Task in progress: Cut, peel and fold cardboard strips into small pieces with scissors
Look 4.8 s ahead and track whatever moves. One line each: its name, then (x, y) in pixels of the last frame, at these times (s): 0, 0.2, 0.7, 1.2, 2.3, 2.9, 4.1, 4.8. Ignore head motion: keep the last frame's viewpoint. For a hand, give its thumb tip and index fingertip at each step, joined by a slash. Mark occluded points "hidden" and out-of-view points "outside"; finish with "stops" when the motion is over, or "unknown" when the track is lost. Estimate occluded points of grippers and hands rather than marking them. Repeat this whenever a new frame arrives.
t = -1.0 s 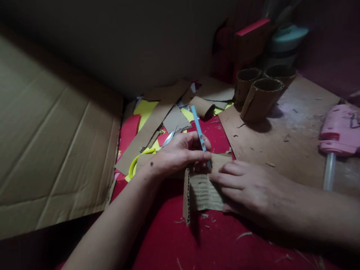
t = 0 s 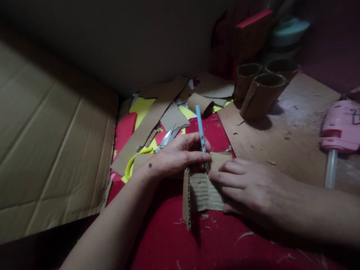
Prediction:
light blue pen: (202, 136) (201, 136) (202, 136) (200, 135) (180, 118) (124, 140) (168, 175) (188, 191)
peeled corrugated cardboard strip: (215, 194) (215, 193) (215, 193) (216, 193) (215, 194) (214, 194) (197, 191) (200, 196)
left hand: (213, 158)/(210, 151) (213, 157)/(210, 151) (212, 157)/(210, 152) (211, 156)/(208, 152) (198, 139)/(194, 133) (148, 148)/(147, 149) (165, 186)/(169, 173) (168, 194)/(184, 183)
right hand: (220, 200)/(213, 200) (220, 201)/(215, 202) (219, 201)/(215, 203) (219, 201)/(219, 204) (220, 203)/(212, 197) (221, 210)/(210, 191) (223, 217)/(212, 201) (224, 214)/(208, 200)

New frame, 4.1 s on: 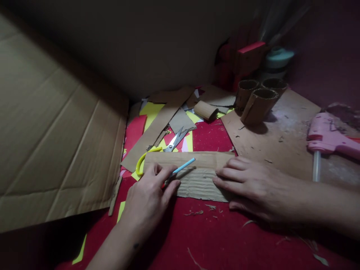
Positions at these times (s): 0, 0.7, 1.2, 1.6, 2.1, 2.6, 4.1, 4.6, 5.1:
light blue pen: (178, 170) (196, 185) (171, 162) (166, 158) (173, 165) stops
peeled corrugated cardboard strip: (205, 184) (208, 188) (199, 185) (194, 183) (193, 183) (204, 184) (193, 185) (189, 185) (188, 185)
left hand: (175, 180)/(179, 170) (178, 188)/(192, 179) (169, 174)/(176, 169) (167, 171)/(169, 164) (174, 176)/(178, 164) (174, 177)/(176, 168) (176, 177)/(178, 165) (175, 178)/(177, 166) (178, 178)/(179, 166)

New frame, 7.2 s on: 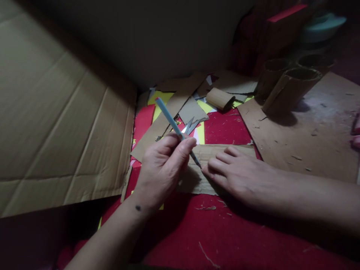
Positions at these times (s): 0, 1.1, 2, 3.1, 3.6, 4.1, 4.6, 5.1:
light blue pen: (178, 132) (185, 135) (188, 136) (134, 162) (134, 170) (134, 180) stops
peeled corrugated cardboard strip: (204, 181) (204, 182) (204, 184) (205, 183) (212, 156) (209, 129) (203, 176) (213, 177)
left hand: (192, 139)/(191, 155) (197, 142)/(192, 158) (198, 146)/(198, 152) (138, 166)/(129, 160) (157, 157)/(148, 144) (160, 153)/(153, 144) (163, 154)/(154, 143) (179, 165)/(176, 151)
right hand: (213, 181)/(208, 178) (215, 181)/(207, 176) (214, 181)/(208, 176) (221, 189)/(207, 177) (227, 172)/(208, 146) (213, 142)/(205, 122) (218, 186)/(201, 166) (226, 166)/(216, 148)

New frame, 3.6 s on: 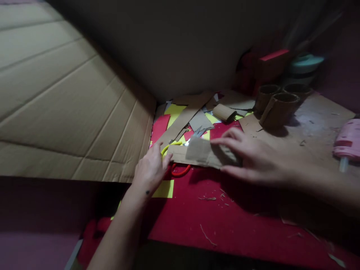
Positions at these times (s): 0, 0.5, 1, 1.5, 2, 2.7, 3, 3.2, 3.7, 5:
peeled corrugated cardboard strip: (214, 154) (214, 135) (206, 171) (215, 173) (217, 172) (226, 168) (228, 156) (229, 139) (226, 140) (234, 138)
smooth brown cardboard strip: (180, 154) (180, 154) (180, 154) (180, 154) (208, 154) (215, 147) (186, 125) (194, 109) (204, 101) (217, 93)
left hand: (170, 154)/(164, 144) (173, 152)/(167, 145) (176, 150)/(169, 143) (188, 161)/(186, 150) (191, 164)/(190, 153) (195, 154)/(195, 140) (189, 137)/(178, 125) (205, 139)/(201, 142) (222, 139)/(221, 127) (253, 153)/(242, 145)
right hand: (225, 167)/(212, 146) (216, 145)/(211, 129) (218, 180)/(205, 163) (226, 164)/(218, 150) (216, 158)/(214, 155) (217, 151)/(212, 154) (224, 154)/(217, 147) (227, 140)/(224, 136) (226, 135)/(225, 130) (230, 134)/(223, 122)

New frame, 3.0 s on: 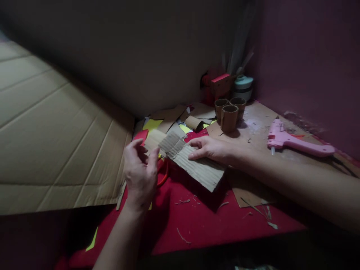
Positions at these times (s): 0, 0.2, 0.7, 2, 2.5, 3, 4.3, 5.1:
peeled corrugated cardboard strip: (192, 161) (192, 147) (190, 148) (195, 146) (198, 147) (199, 147) (202, 152) (204, 151)
smooth brown cardboard strip: (157, 140) (163, 126) (171, 119) (178, 113) (182, 114) (183, 112) (190, 107) (193, 100)
left hand: (158, 151)/(147, 142) (171, 150)/(172, 153) (187, 148)/(187, 138) (208, 156)/(202, 150) (213, 158)/(205, 155) (213, 159)/(206, 157) (216, 164)/(208, 160) (211, 168)/(206, 159)
right hand: (188, 161)/(184, 155) (190, 148)/(188, 145) (188, 144)/(187, 141) (192, 143)/(187, 134) (190, 136)/(184, 141) (191, 137)/(185, 140) (191, 128)/(180, 135) (192, 121)/(184, 123)

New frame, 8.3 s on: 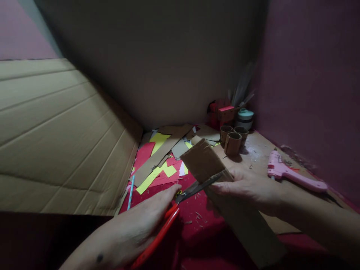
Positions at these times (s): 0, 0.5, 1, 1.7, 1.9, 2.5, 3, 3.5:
peeled corrugated cardboard strip: (244, 221) (244, 222) (239, 222) (234, 223) (231, 219) (220, 201) (225, 211) (226, 216)
smooth brown cardboard strip: (205, 162) (204, 165) (201, 163) (191, 168) (187, 166) hidden hidden hidden
red and yellow scissors: (178, 202) (179, 205) (175, 203) (171, 203) (169, 202) (160, 181) (168, 199) (168, 206)
left hand: (174, 221)/(184, 187) (177, 207)/(192, 199) (176, 210)/(189, 210) (178, 210)/(191, 212) (173, 210)/(178, 214) (161, 181)/(169, 185) (163, 205)/(177, 204) (162, 215)/(175, 213)
right hand: (211, 187)/(210, 198) (209, 188)/(208, 201) (205, 190)/(206, 199) (196, 193)/(201, 201) (193, 189)/(198, 198) (190, 176)/(195, 187) (193, 188)/(194, 196) (193, 194)/(195, 202)

